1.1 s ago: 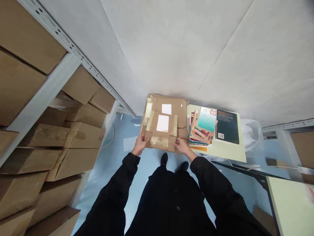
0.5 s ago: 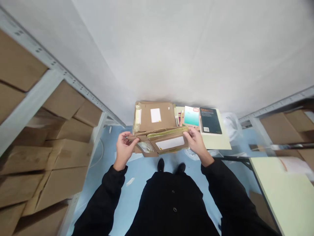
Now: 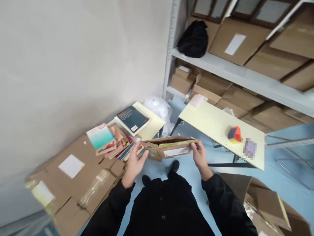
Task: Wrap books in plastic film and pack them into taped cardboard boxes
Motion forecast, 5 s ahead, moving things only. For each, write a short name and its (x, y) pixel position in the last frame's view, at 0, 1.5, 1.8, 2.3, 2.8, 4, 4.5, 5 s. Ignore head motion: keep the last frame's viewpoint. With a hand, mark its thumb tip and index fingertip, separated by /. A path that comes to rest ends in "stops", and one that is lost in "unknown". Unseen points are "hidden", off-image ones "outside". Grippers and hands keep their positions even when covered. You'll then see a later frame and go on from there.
small cardboard box with white label: (167, 148) (220, 109) (224, 108) (226, 108) (225, 109) (220, 112) stops
left hand: (147, 151)/(141, 142) (208, 108)/(208, 105) (212, 108)/(211, 106) (215, 108)/(214, 106) (215, 110)/(213, 109) (207, 114)/(206, 115) (207, 111)/(207, 109) (207, 112)/(206, 109)
right hand: (191, 143)/(190, 143) (229, 120)/(228, 120) (232, 119)/(231, 118) (229, 119)/(230, 118) (224, 119)/(226, 115) (225, 121)/(222, 123) (226, 120)/(224, 121) (227, 119)/(233, 113)

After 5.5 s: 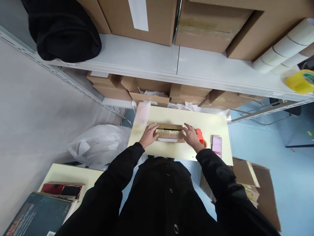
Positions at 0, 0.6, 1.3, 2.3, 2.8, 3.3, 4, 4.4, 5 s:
orange and blue tape dispenser: (200, 136) (200, 136) (198, 138) (171, 131) (173, 133) (171, 135) (178, 133) stops
left hand: (157, 135)/(159, 126) (157, 136)/(160, 131) (158, 140)/(161, 134) (155, 132)/(155, 131) (164, 130)/(163, 131) (156, 133)/(156, 134) (151, 131)/(149, 132) (157, 134)/(154, 132) (162, 148)/(161, 125)
right hand: (182, 134)/(180, 129) (182, 135)/(180, 132) (193, 144)/(197, 138) (177, 126)/(180, 131) (178, 128)/(184, 133) (175, 131)/(182, 136) (182, 130)/(189, 135) stops

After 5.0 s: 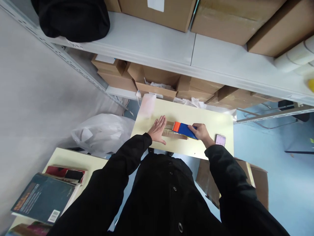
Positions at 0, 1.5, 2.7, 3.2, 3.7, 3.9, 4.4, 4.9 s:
orange and blue tape dispenser: (184, 130) (222, 131) (209, 137) (215, 141) stops
left hand: (165, 142)/(166, 119) (166, 136)/(169, 118) (163, 140)/(161, 130) (164, 139)/(164, 129) (165, 129)/(163, 121) (166, 130)/(165, 124) (157, 141)/(157, 130) (158, 131)/(157, 128)
right hand: (188, 126)/(194, 133) (191, 130)/(190, 131) (200, 143)/(202, 137) (183, 142)/(184, 129) (192, 131)/(192, 127) (191, 130)/(189, 129) (190, 146)/(191, 137) (196, 139)/(197, 136)

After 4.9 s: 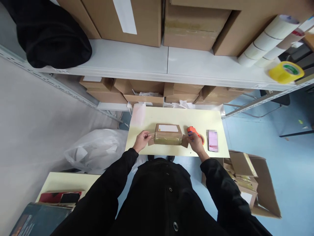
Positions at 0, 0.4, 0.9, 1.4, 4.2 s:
left hand: (150, 137)/(150, 134) (151, 134)/(150, 130) (155, 140)/(157, 137) (158, 144)/(163, 139) (158, 143)/(149, 128)
right hand: (188, 139)/(188, 135) (189, 137)/(189, 134) (186, 139)/(184, 135) (182, 140)/(180, 134) (174, 141)/(175, 122)

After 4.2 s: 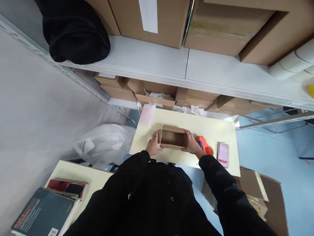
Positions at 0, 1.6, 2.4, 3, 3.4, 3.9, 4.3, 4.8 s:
pink item in white wrapping: (148, 115) (147, 115) (174, 133) (177, 138) (175, 138) stops
left hand: (164, 149)/(158, 132) (144, 123)/(142, 119) (163, 132)/(166, 129) (169, 134)/(171, 135) (166, 142)/(168, 136) (172, 145)/(167, 135) (156, 132)/(157, 131) (163, 156)/(162, 134)

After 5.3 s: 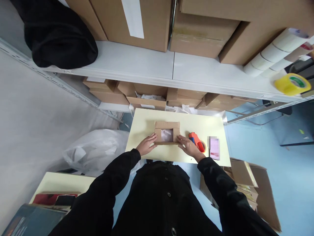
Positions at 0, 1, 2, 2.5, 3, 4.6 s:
small cardboard box with white label: (167, 134) (167, 137) (170, 136) (171, 138) (170, 141) (170, 141)
orange and blue tape dispenser: (197, 141) (197, 141) (196, 140) (197, 136) (174, 134) (172, 136)
left hand: (157, 145)/(159, 139) (154, 138)/(153, 129) (162, 144)/(162, 134) (162, 147)/(163, 136) (161, 147)/(163, 136) (159, 136)/(158, 138)
right hand: (180, 146)/(176, 141) (180, 138)/(176, 134) (192, 147)/(195, 143) (201, 143)/(200, 135) (178, 129)/(179, 134) (175, 131)/(175, 134)

